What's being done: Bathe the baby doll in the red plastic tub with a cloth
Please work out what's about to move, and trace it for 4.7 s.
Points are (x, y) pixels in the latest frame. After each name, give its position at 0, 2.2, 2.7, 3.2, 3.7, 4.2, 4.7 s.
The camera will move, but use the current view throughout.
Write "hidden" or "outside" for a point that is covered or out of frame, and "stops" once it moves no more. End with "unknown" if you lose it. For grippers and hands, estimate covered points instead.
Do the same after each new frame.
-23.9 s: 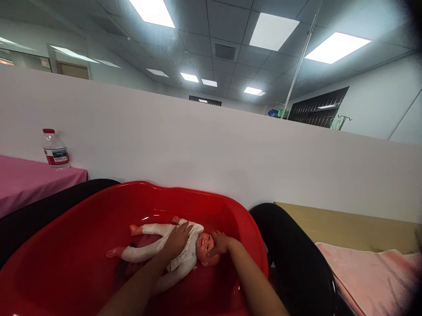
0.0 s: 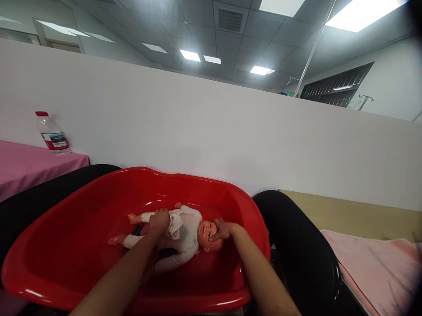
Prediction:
small white washcloth: (174, 224) hidden (153, 218) stops

